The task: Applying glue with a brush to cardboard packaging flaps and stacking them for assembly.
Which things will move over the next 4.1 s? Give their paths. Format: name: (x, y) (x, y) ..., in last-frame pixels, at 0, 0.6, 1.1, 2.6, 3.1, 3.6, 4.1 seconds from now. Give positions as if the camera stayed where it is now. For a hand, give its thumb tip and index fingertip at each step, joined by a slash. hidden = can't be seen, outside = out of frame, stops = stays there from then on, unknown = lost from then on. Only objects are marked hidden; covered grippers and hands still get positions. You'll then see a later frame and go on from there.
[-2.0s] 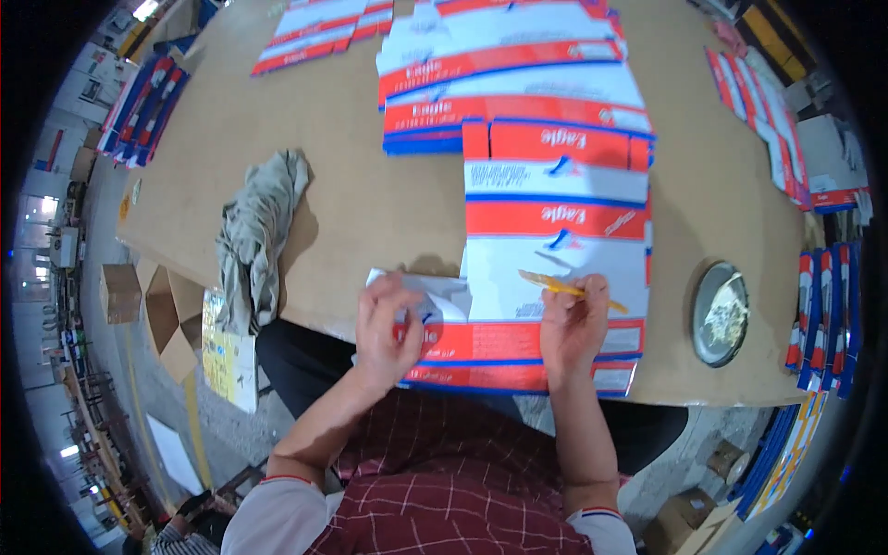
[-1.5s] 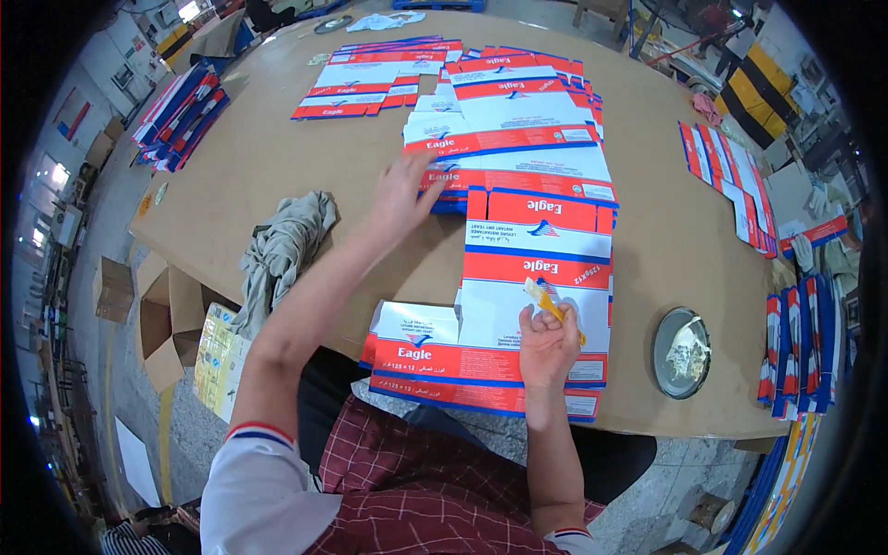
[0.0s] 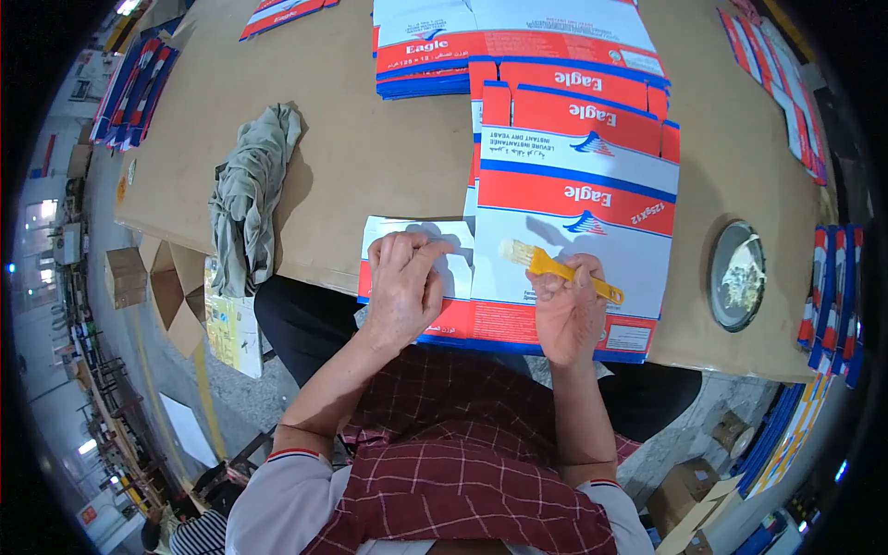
yellow glue brush: (562, 272) (523, 313) (523, 323) (765, 292) (707, 297) (532, 260) (518, 270)
flat Eagle carton: (566, 243) (560, 240) (558, 244) (598, 247) (582, 249) (567, 242) (567, 242)
left hand: (427, 274)/(442, 250) (416, 293)/(425, 302) (417, 297)/(423, 305) (401, 278)/(411, 282) (416, 279)/(419, 284) (418, 288)/(423, 295) (419, 286)/(424, 295)
right hand: (583, 270)/(577, 262) (512, 304)/(518, 313) (498, 312)/(510, 319) (759, 279)/(755, 289) (727, 285)/(715, 299) (506, 253)/(514, 271) (495, 264)/(509, 276)

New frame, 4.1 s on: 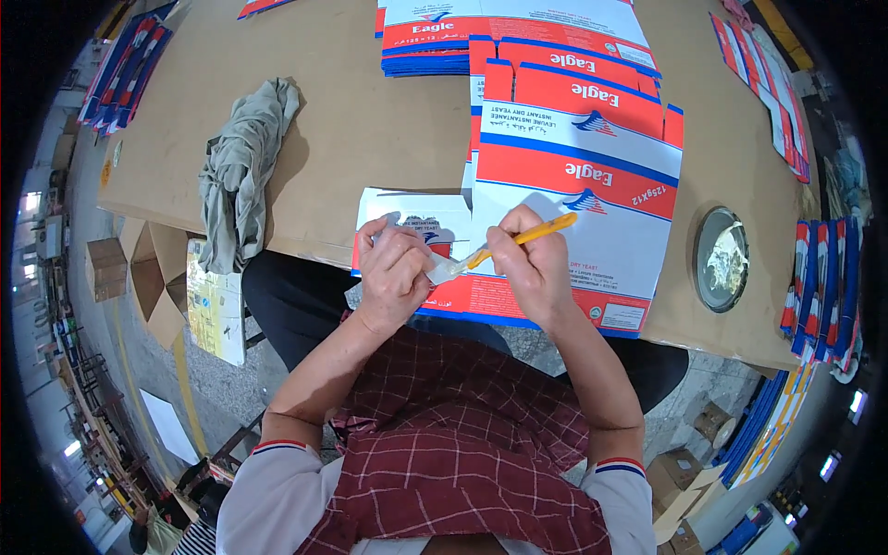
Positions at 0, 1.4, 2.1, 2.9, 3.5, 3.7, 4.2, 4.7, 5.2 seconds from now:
yellow glue brush: (516, 241) (531, 238) (640, 274) (626, 268) (655, 242) (666, 109) (640, 134) (581, 345) (623, 295)
stack of flat Eagle cartons: hidden hidden (559, 215) (540, 206) (542, 214) (550, 216) (542, 225) (547, 222) (552, 201)
flat Eagle carton: (566, 212) (557, 214) (564, 206) (542, 206) (544, 216) (552, 219) (543, 230) (547, 226) (554, 201)
left hand: (414, 261)/(421, 268) (413, 258)/(419, 263) (489, 326)/(483, 238) (415, 302)/(404, 260) (414, 315)/(401, 265) (417, 308)/(403, 259) (412, 313)/(403, 268) (408, 309)/(403, 263) (382, 271)/(410, 231)
right hand: (494, 235)/(507, 248) (522, 221)/(523, 241) (612, 271)/(631, 248) (590, 265)/(629, 259) (618, 244)/(650, 234) (634, 113)/(662, 99) (606, 143)/(633, 124) (553, 356)/(572, 348) (606, 302)/(616, 298)

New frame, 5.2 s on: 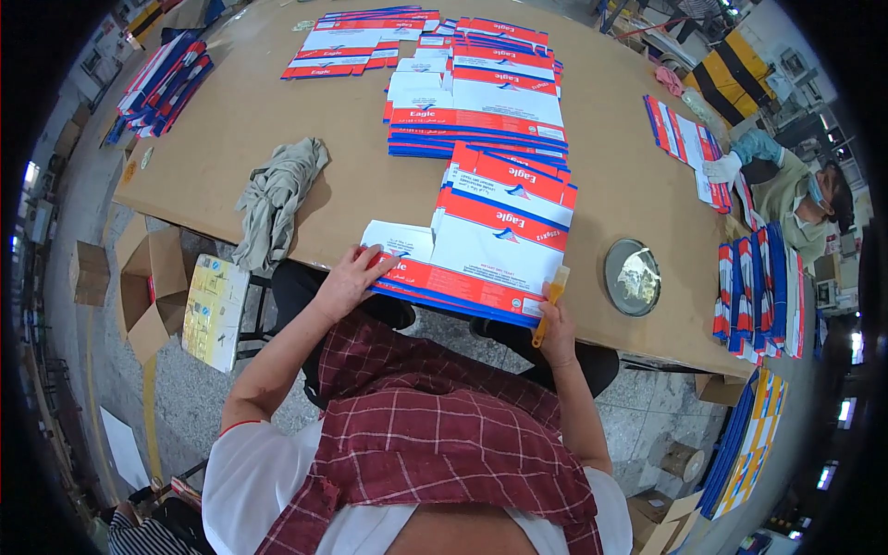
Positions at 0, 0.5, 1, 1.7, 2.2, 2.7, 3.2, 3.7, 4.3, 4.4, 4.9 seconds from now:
yellow glue brush: (549, 307) (548, 295) (576, 298) (584, 229) (587, 299) (516, 291) (509, 269) (512, 274) (518, 343) (506, 309) (504, 289)
stack of flat Eagle cartons: (494, 243) (492, 238) (476, 262) (462, 229) (482, 279) (478, 241) (489, 211) (487, 276) (487, 276) (487, 276) hidden
flat Eagle carton: (495, 243) (494, 233) (473, 261) (479, 232) (497, 283) (489, 244) (494, 218) (494, 220) hidden hidden hidden
flat Eagle carton: (499, 96) (499, 96) (499, 96) (499, 96) (499, 96) (499, 96) (499, 96) (515, 82) (506, 212) (497, 223) (499, 217)
left hand: (371, 289)/(396, 257) (380, 238)/(378, 228) (346, 286)/(355, 275) (370, 226)/(370, 200) (389, 320)/(385, 298) (401, 266)/(382, 236) (405, 232)/(388, 198) (449, 137)/(459, 91) (405, 275)/(423, 250) (402, 294)/(416, 270) (425, 244)/(426, 219)
right hand: (538, 315)/(543, 307) (521, 315)/(541, 293) (535, 297)/(570, 289) (553, 241)/(580, 221) (561, 294)/(591, 285) (488, 295)/(510, 281) (484, 287)/(500, 251) (482, 291)/(503, 278) (473, 328)/(500, 330) (473, 311)/(493, 306) (478, 297)/(497, 286)

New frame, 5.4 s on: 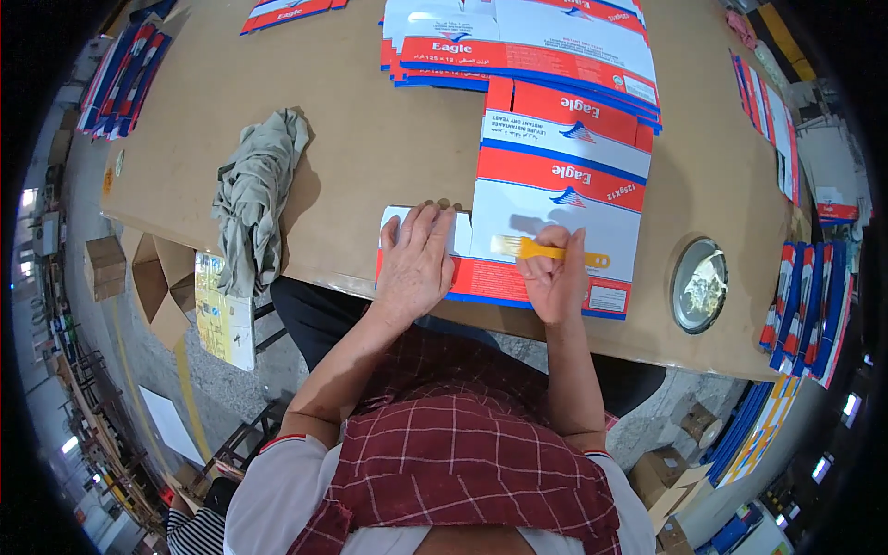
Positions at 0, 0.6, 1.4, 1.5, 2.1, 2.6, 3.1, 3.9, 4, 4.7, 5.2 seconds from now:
yellow glue brush: (549, 253) (543, 231) (517, 276) (521, 277) (726, 317) (720, 308) (679, 278) (496, 240) (505, 236) (513, 235) (512, 230)
left hand: (444, 255)/(444, 211) (438, 251)/(447, 208) (418, 265)/(426, 260) (421, 264)/(429, 258) (402, 258)/(410, 250) (401, 257)/(409, 249) (411, 259)/(416, 255) (421, 255)/(427, 250) stops
right hand: (588, 229)/(551, 238) (553, 228)/(549, 220) (497, 270)/(505, 274) (499, 270)/(507, 272) (726, 302)/(721, 309) (719, 296)/(716, 304) (697, 269)/(688, 277) (479, 231)/(496, 239) (484, 228)/(500, 235) (494, 226)/(507, 236) (496, 221)/(503, 236)

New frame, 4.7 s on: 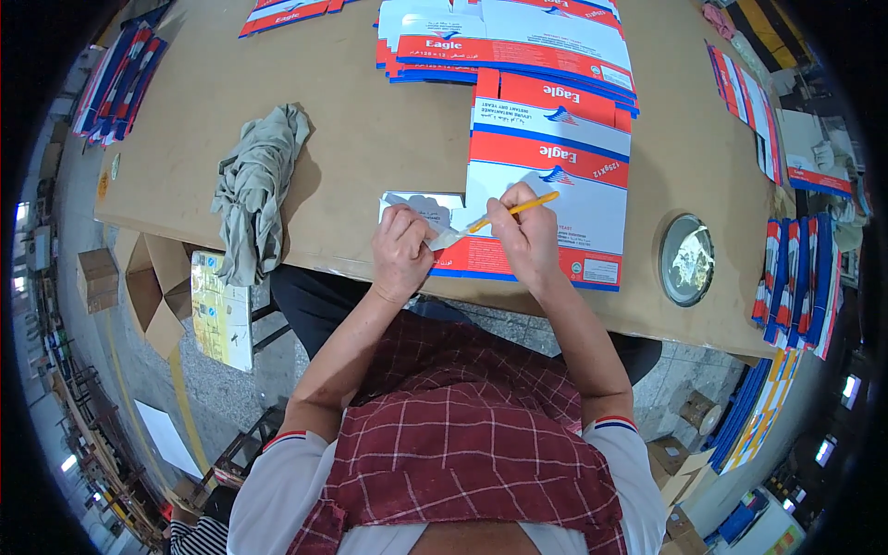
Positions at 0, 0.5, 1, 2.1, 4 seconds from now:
yellow glue brush: (508, 212) (507, 210) (549, 188) (611, 312) (509, 243)
flat Eagle carton: (541, 191) (541, 192) (542, 184) (550, 241) hidden
flat Eagle carton: (548, 24) (548, 24) (548, 24) (587, 114) (540, 178)
left hand: (418, 238)/(427, 234) (416, 239)/(422, 234) (450, 228)/(457, 213) (405, 228)/(430, 190) (418, 234)/(428, 238)
right hand: (490, 205)/(503, 214) (492, 202)/(499, 217) (558, 174)/(550, 180) (633, 290)/(626, 302) (493, 235)/(501, 240)

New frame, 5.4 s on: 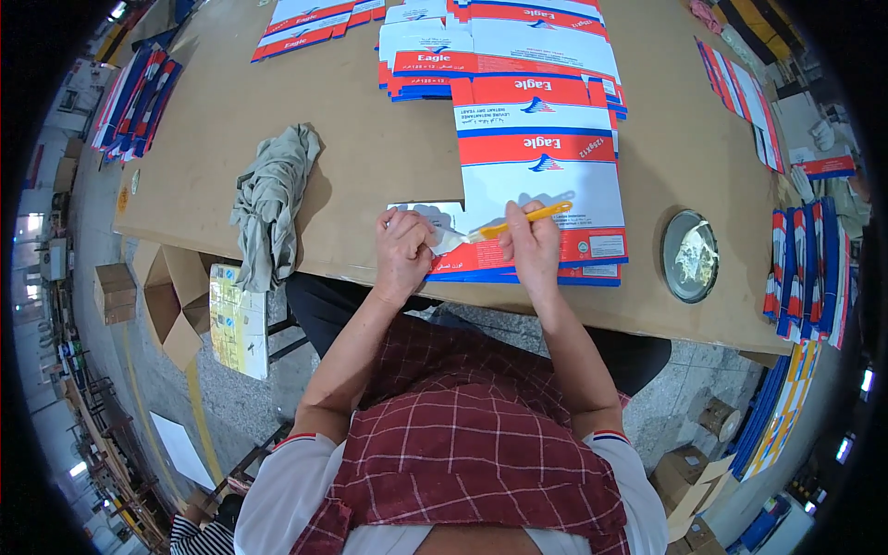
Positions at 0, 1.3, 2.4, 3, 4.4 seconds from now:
yellow glue brush: (516, 222) (537, 210) (532, 230) (549, 220) (511, 237)
flat Eagle carton: (534, 183) (466, 126) stops
flat Eagle carton: (536, 37) (491, 38) (550, 205) (553, 190) (540, 193)
left hand: (421, 242)/(428, 241) (375, 59)/(380, 44) (445, 227)/(444, 200) (433, 233)/(435, 218) (417, 245)/(420, 243)
right hand: (506, 207)/(511, 225) (551, 197)/(546, 200) (540, 216)/(533, 223) (550, 207)/(551, 213) (498, 224)/(508, 239)

